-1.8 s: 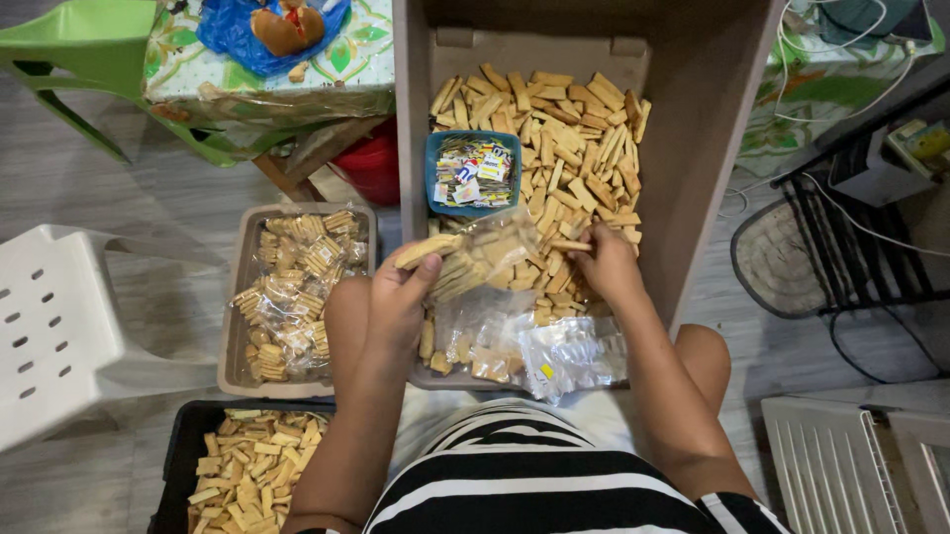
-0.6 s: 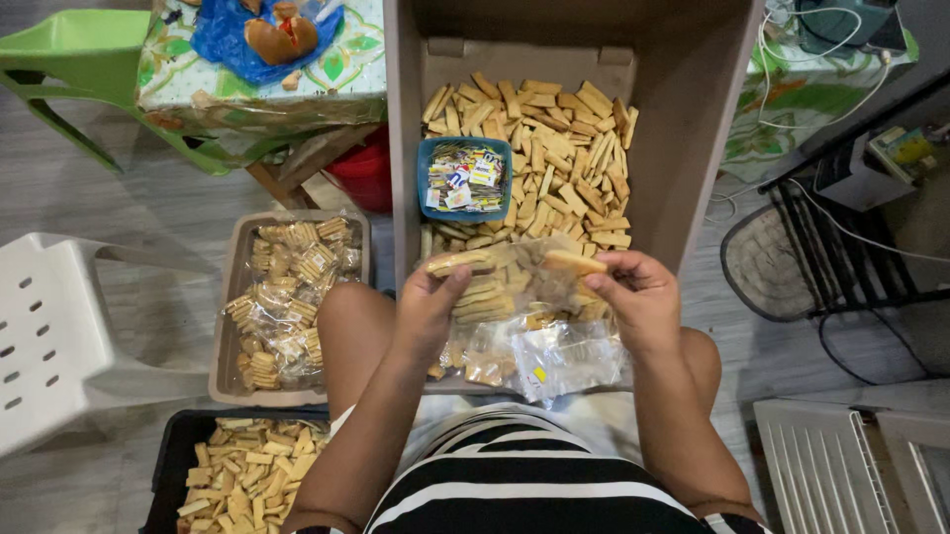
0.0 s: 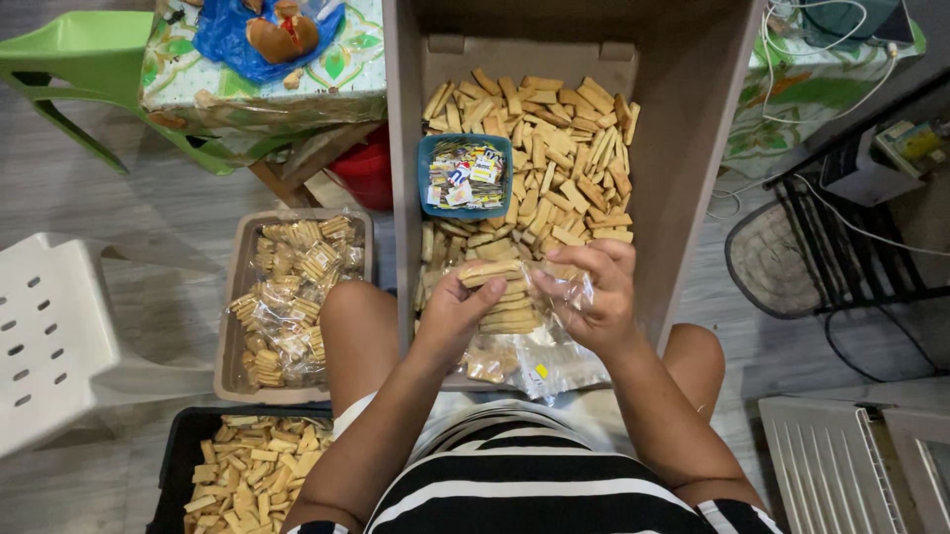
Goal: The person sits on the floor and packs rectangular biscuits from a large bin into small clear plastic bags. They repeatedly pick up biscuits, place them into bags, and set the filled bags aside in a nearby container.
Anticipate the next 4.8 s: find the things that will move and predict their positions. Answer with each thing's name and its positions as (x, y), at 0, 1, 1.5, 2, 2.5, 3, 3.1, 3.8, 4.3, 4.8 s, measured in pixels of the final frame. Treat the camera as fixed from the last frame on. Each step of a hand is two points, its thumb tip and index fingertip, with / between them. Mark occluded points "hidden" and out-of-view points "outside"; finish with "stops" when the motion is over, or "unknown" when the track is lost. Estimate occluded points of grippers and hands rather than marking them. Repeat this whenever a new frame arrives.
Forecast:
clear bag of stacked biscuits: (505, 294) (484, 283) (473, 288) (470, 297) (435, 293) (454, 288) (464, 289) (406, 270) (389, 285) (402, 287)
rectangular biscuit: hidden hidden hidden hidden hidden (591, 262) (559, 283) (641, 237) hidden hidden
left hand: (500, 284)/(508, 272) (476, 293)/(463, 243) (471, 293)/(454, 245) (465, 307)/(444, 254) (426, 294)/(393, 255) (444, 291)/(411, 254) (458, 293)/(424, 251) (389, 271)/(356, 239) (374, 285)/(346, 257) (388, 285)/(360, 254)
right hand: (538, 288)/(534, 276) (520, 292)/(519, 277) (501, 323)/(495, 300) (535, 299)/(518, 281) (609, 238)/(609, 228) (590, 272)/(607, 241) (575, 293)/(589, 271) (646, 245)/(644, 225) (529, 277)/(520, 255) (565, 288)/(558, 266)

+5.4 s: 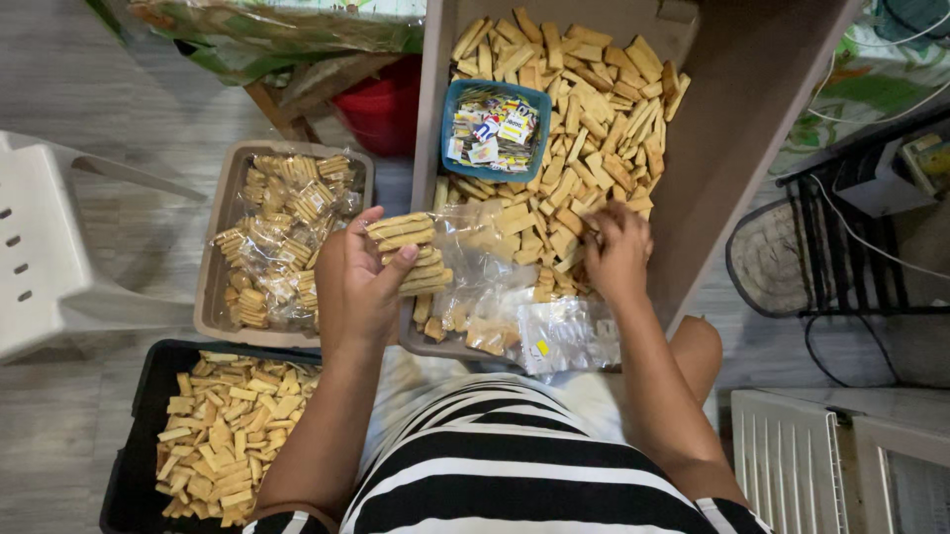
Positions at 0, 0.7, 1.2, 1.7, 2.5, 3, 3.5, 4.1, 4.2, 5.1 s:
clear bag of stacked biscuits: (423, 252) (418, 256) (418, 255) (421, 256) (486, 268) (490, 268) (491, 274) (492, 269) (495, 265) (534, 296)
rectangular biscuit: hidden hidden (596, 210) (578, 228) (531, 274) (521, 279) (511, 290) hidden hidden hidden
left hand: (410, 248)/(383, 209) (405, 252)/(379, 216) (402, 253)/(379, 217) (408, 255)/(384, 218) (478, 266)/(453, 220) (483, 271)/(460, 216) (500, 300)/(478, 218) (516, 301)/(486, 211) (518, 298)/(493, 208) (535, 309)/(531, 201)
right hand: (586, 235)/(589, 216) (604, 190)/(607, 169) (592, 221)/(599, 198) (612, 227)/(601, 205) (547, 290)/(559, 280) (547, 297)/(550, 293) (536, 303)/(542, 305) (523, 301)/(532, 304) (522, 300)/(533, 302) (546, 351)/(550, 253)

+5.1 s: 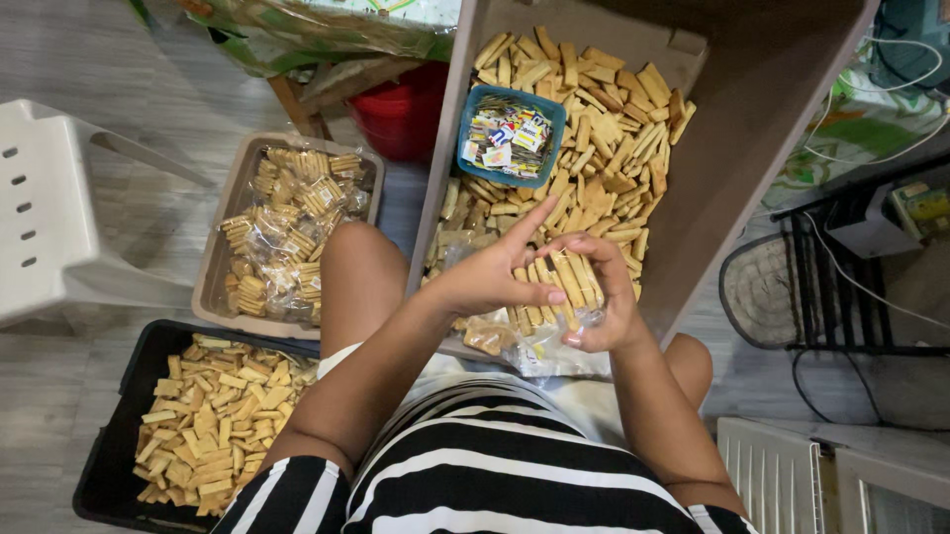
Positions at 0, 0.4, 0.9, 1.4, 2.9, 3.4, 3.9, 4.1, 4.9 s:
clear bag of stacked biscuits: (555, 288) (559, 276) (528, 257) (529, 271) (541, 293) (546, 290) (566, 291) (574, 291) (571, 277)
stack of empty clear bags: (561, 350) (561, 350) (570, 329) (576, 324) (581, 331) stops
left hand: (556, 300)/(555, 200) (557, 293)/(556, 205) (522, 275)/(514, 244) (522, 292)/(519, 259) (538, 289)/(537, 276) (543, 288)/(539, 275) (566, 292)/(557, 280) (573, 295)/(563, 281) (565, 285)/(557, 266)
right hand: (564, 340)/(573, 247) (562, 303)/(573, 233) (586, 304)/(585, 298) (537, 345)/(542, 339) (581, 309)/(573, 280) (587, 311)/(593, 308) (607, 316)/(617, 319) (608, 316)/(617, 317) (591, 305)/(601, 294)

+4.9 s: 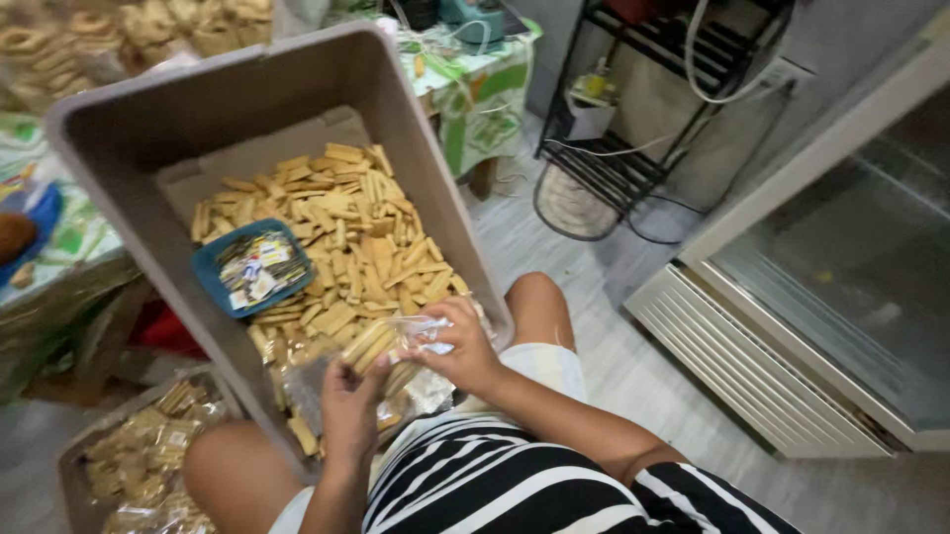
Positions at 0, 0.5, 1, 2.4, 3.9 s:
stack of empty clear bags: (433, 378) (433, 378) (433, 378) (433, 378) (368, 233)
left hand: (383, 358)/(371, 347) (387, 358)/(373, 335) (389, 340)/(384, 329) (669, 429)/(674, 416) (384, 438)/(382, 405)
right hand: (413, 356)/(413, 342) (438, 347)/(440, 347) (414, 385)/(431, 384) (417, 280)/(411, 267) (415, 246)/(416, 219)

